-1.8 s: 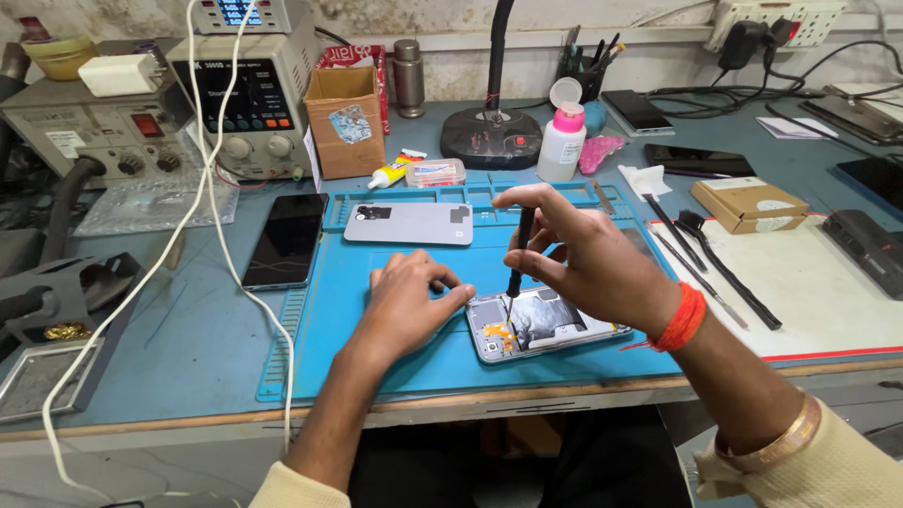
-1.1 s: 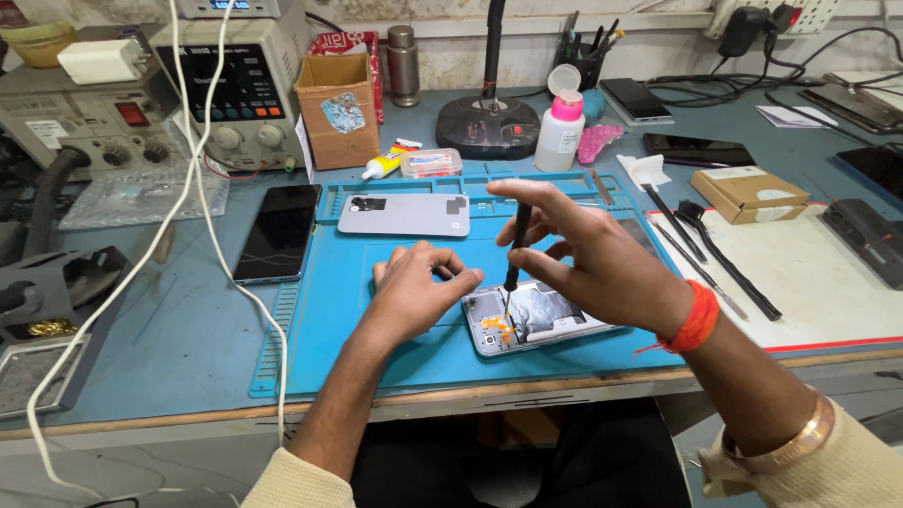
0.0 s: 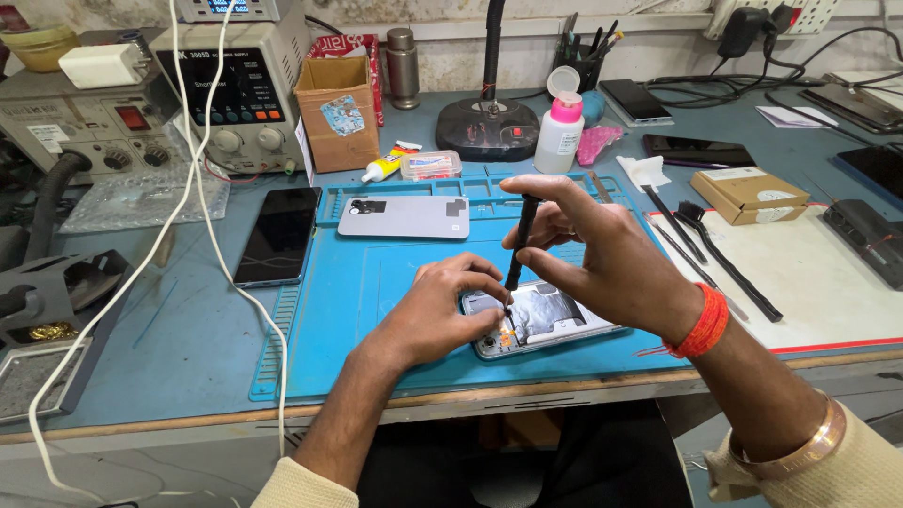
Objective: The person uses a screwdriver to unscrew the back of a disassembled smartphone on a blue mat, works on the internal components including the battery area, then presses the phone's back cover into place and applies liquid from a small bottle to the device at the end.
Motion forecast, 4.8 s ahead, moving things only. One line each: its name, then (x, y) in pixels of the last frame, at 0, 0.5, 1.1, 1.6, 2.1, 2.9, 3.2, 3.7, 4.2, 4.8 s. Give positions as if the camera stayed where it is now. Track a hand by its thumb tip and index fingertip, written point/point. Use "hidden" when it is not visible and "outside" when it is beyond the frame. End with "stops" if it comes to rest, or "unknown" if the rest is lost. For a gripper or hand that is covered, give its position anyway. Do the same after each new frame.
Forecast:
left hand: (498, 319)/(506, 309) (495, 315)/(503, 307) (497, 301)/(503, 288) (504, 288)/(516, 230) (516, 291)/(504, 233) (514, 288)/(504, 232) (512, 286)/(506, 235) (513, 286)/(508, 233) (521, 289)/(511, 234) (524, 293)/(508, 221)

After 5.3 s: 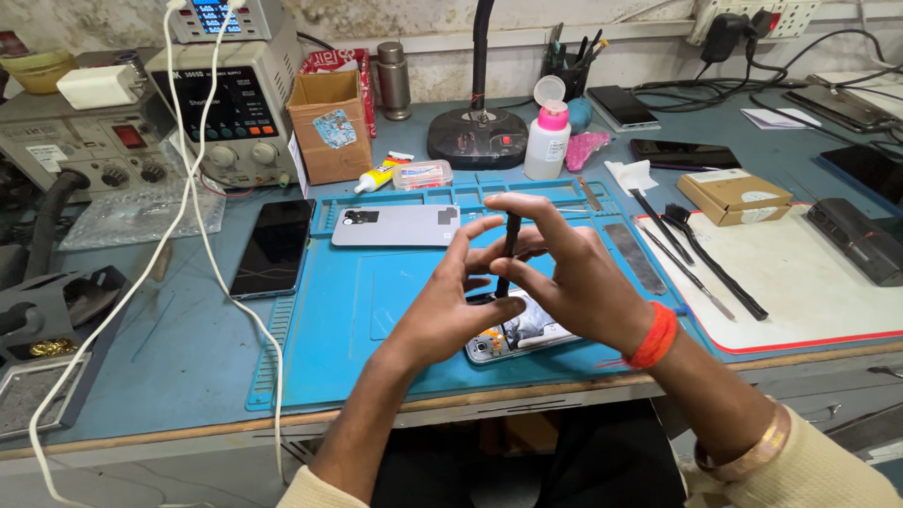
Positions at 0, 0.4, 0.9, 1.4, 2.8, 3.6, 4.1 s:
black precision screwdriver: (505, 271) (506, 269) (506, 265) (504, 257) (478, 302) stops
left hand: (518, 310)/(497, 224) (521, 310)/(504, 223) (499, 311)/(497, 241) (487, 331)/(488, 317) (481, 329)/(475, 258) (485, 339)/(464, 261) (499, 336)/(469, 254)
right hand: (494, 271)/(489, 197) (501, 262)/(492, 197) (501, 268)/(493, 192) (502, 261)/(499, 180) (467, 306)/(448, 244) (477, 321)/(437, 256) (474, 320)/(442, 254)

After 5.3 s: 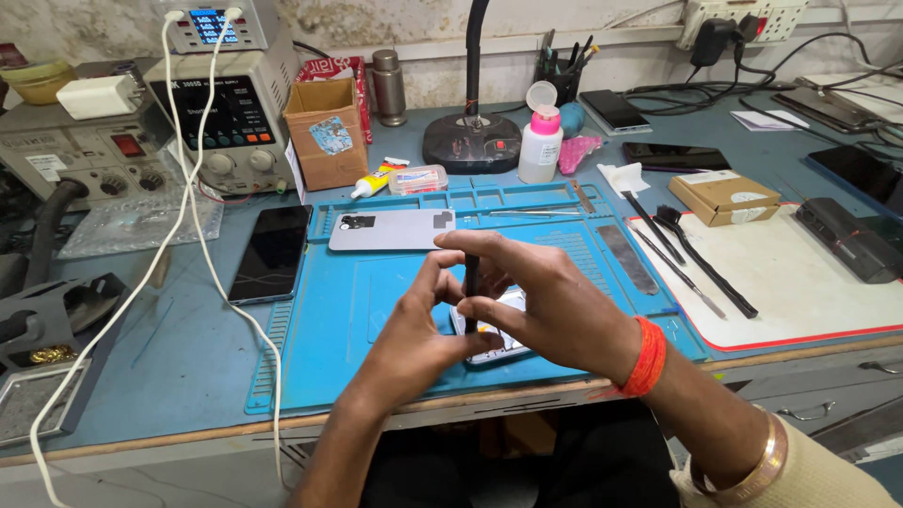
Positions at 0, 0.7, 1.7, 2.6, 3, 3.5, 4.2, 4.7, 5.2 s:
black precision screwdriver: (470, 299) (473, 289) (471, 265) (458, 263) (455, 266) (458, 265) (460, 261) (467, 259) (465, 254)
left hand: (496, 345)/(471, 257) (466, 359)/(457, 352) (432, 327)/(427, 303) (483, 293)/(443, 217) (473, 295)/(437, 227) (481, 302)/(438, 214) (478, 295)/(450, 231) (457, 329)/(453, 297) (416, 333)/(417, 326)
right hand: (463, 311)/(443, 236) (474, 298)/(457, 222) (464, 263)/(456, 200) (443, 262)/(430, 203) (446, 265)/(427, 214) (441, 257)/(424, 211) (450, 256)/(433, 204) (468, 261)/(433, 199) (456, 251)/(441, 193)

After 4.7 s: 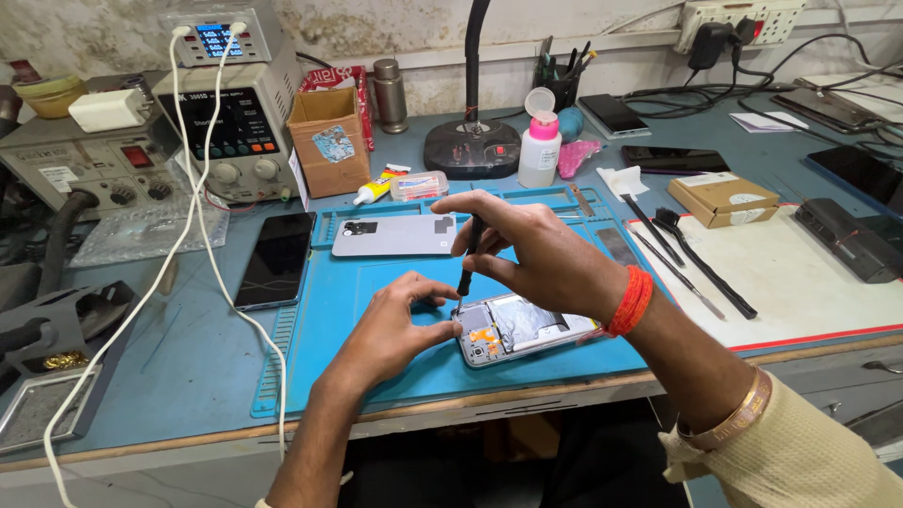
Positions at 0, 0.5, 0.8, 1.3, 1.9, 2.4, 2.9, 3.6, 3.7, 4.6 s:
black precision screwdriver: (468, 264) (467, 259) (464, 259) (454, 260) (445, 260) (453, 259) (449, 260) (459, 258) stops
left hand: (459, 333)/(455, 302) (419, 337)/(420, 331) (423, 338)/(419, 334) (461, 280)/(450, 235) (459, 279)/(443, 220) (460, 285)/(442, 230) (468, 294)/(434, 219) (448, 314)/(450, 259) (437, 322)/(442, 276) (443, 318)/(450, 304)
right hand: (469, 266)/(434, 205) (458, 256)/(442, 199) (454, 255)/(444, 200) (440, 250)/(422, 200) (445, 261)/(406, 206) (446, 250)/(416, 200) (441, 253)/(419, 200) (456, 257)/(428, 199) (455, 258)/(427, 203) (459, 259)/(435, 205)

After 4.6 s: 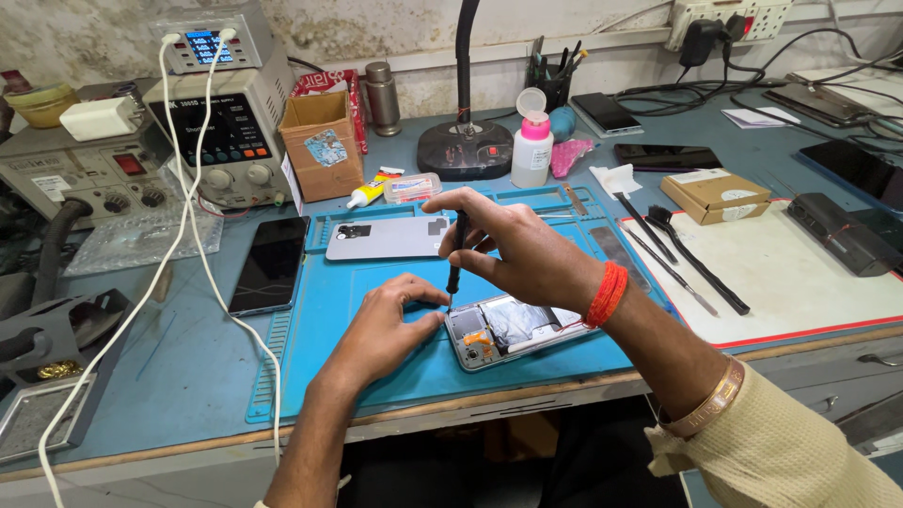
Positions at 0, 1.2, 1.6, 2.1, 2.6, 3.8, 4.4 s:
black precision screwdriver: (456, 262) (456, 260) (465, 258) (473, 253) (469, 255) (561, 257) (598, 254)
left hand: (440, 320)/(446, 305) (441, 313)/(447, 304) (444, 310)/(447, 301) (443, 313)/(445, 309) (444, 305)/(446, 302) (377, 344)/(381, 340) (483, 382)/(433, 312)
right hand: (454, 261)/(428, 207) (444, 261)/(424, 197) (454, 255)/(442, 194) (466, 249)/(458, 189) (460, 253)/(454, 194) (562, 250)/(599, 192) (604, 245)/(649, 204)

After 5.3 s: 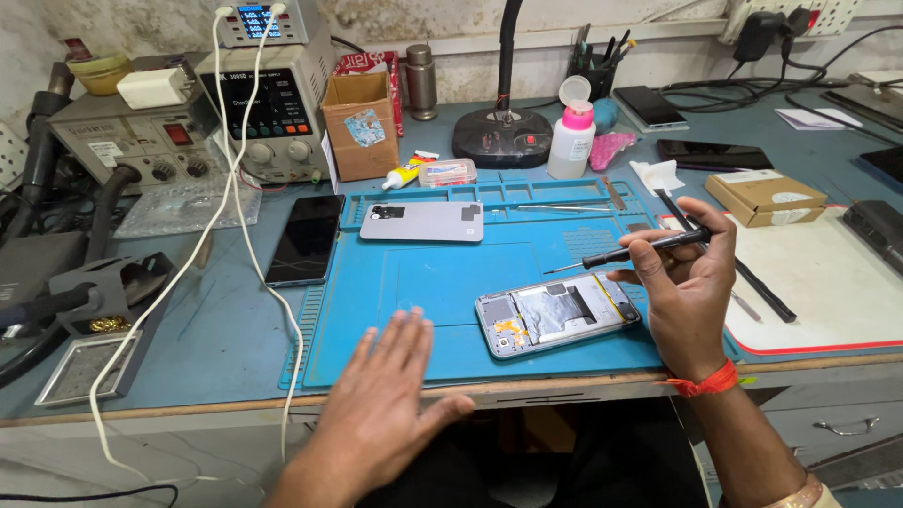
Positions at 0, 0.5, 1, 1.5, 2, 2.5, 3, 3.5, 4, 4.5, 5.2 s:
black precision screwdriver: (625, 254) (624, 255) (629, 254) (602, 245) (512, 244) (491, 244) stops
opened smartphone with exposed internals: (556, 315) (556, 315) (557, 313) (545, 312) (540, 318) stops
left hand: (470, 400)/(425, 316) (428, 356)/(390, 286) (519, 367)/(494, 265) (494, 364)/(465, 279) (487, 369)/(457, 289) (486, 366)/(457, 291) (484, 295)/(453, 223) (516, 276)/(475, 199) (505, 273)/(475, 201) (492, 275)/(477, 201) (478, 305)/(480, 264)
right hand: (637, 243)/(678, 204) (634, 243)/(676, 204) (640, 244)/(687, 202) (599, 244)/(648, 182) (505, 242)/(502, 177) (473, 239)/(467, 181) (476, 234)/(466, 182) (478, 234)/(460, 188) (483, 236)/(454, 186) (483, 248)/(452, 188) (493, 240)/(467, 182)

